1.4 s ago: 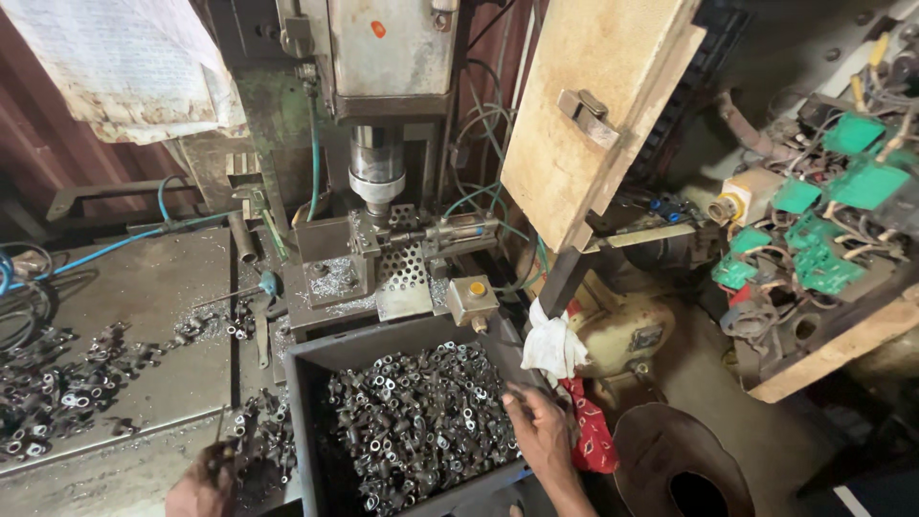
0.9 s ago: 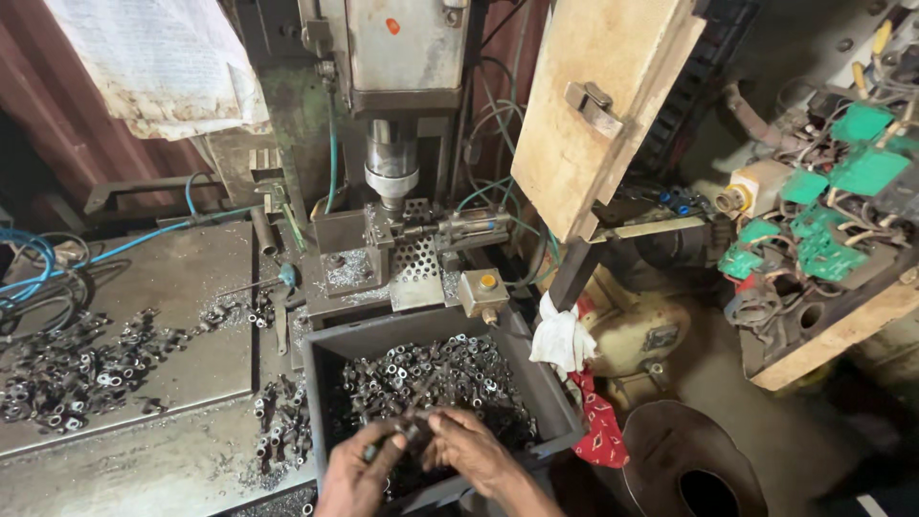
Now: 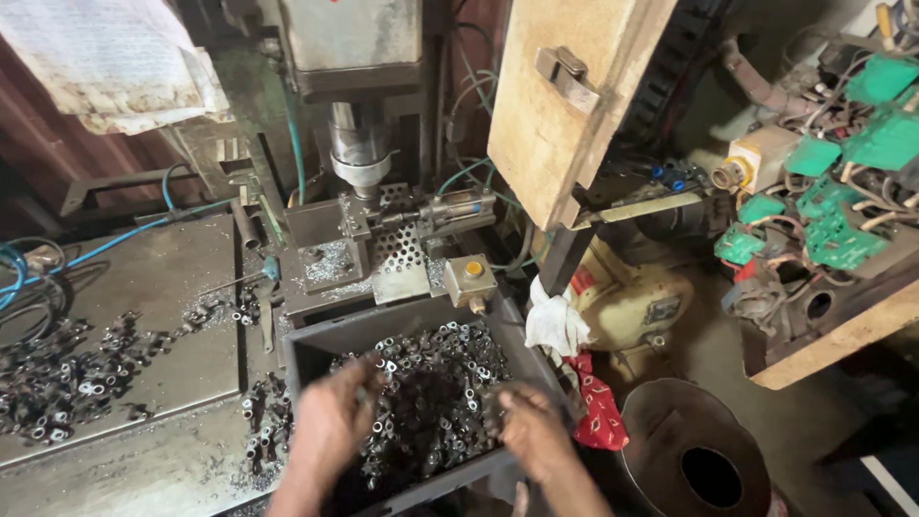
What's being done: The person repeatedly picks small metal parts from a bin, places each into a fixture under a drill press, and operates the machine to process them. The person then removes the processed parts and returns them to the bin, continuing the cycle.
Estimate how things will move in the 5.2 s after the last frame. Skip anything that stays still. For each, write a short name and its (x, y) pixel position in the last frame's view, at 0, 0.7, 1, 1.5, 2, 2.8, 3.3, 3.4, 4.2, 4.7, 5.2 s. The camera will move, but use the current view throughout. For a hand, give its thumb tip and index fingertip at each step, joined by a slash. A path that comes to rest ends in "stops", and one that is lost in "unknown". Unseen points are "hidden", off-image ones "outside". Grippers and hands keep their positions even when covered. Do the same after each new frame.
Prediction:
thin metal pick tool with teal handle: (362, 391) (337, 385) (328, 384) (356, 426) (360, 425) (353, 420) (270, 437) (255, 444) (256, 445) (263, 466) (359, 455)
small dark metal part: (497, 406) (524, 383) (495, 357) (393, 246) (380, 219) stops
small dark metal part: hidden hidden hidden hidden hidden hidden hidden hidden hidden (286, 445) (378, 438)
left hand: (373, 386)/(378, 357) (346, 246)/(350, 242) (338, 380)/(345, 366) (357, 436)/(359, 402) (360, 435)/(362, 401) (349, 435)/(356, 393) (285, 423)/(280, 409) (268, 432)/(259, 421) (259, 465)/(270, 433) (285, 451)/(288, 443) (383, 443)/(390, 439)
right hand: (502, 398)/(497, 392) (517, 395)/(517, 380) (501, 367)/(497, 356) (403, 244)/(405, 244) (429, 262)/(429, 257) (445, 282)/(452, 260) (472, 317)/(492, 279) (488, 352)/(511, 312) (508, 397)/(515, 375) (434, 433)/(434, 403) (389, 461)/(383, 426)

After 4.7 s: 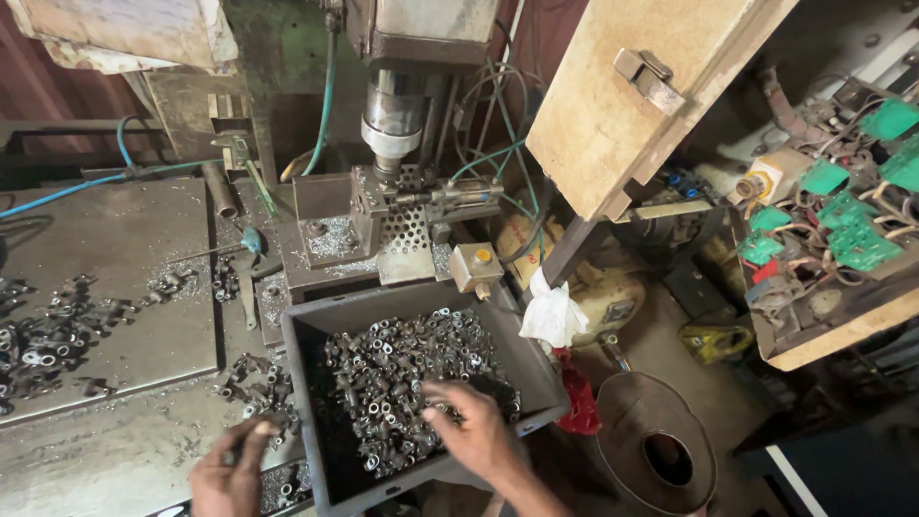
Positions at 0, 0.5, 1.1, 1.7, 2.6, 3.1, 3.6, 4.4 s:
thin metal pick tool with teal handle: (237, 448) (350, 435) (378, 411) (339, 408) stops
small dark metal part: (267, 425) (382, 417) (514, 365) (531, 356) (512, 375) (439, 306) (390, 224) (388, 204)
left hand: (263, 432)/(263, 424) (376, 424)/(381, 421) (383, 430)/(384, 409) (359, 394)/(352, 378) (368, 223)/(362, 219) (340, 405)/(339, 391) (339, 424)/(344, 384) (337, 420)/(342, 379)
right hand: (429, 414)/(428, 386) (391, 440)/(386, 405) (520, 365)/(516, 351) (538, 366)/(538, 359) (512, 386)/(512, 376) (453, 307)/(447, 302) (392, 220)/(392, 223) (416, 255)/(414, 251)

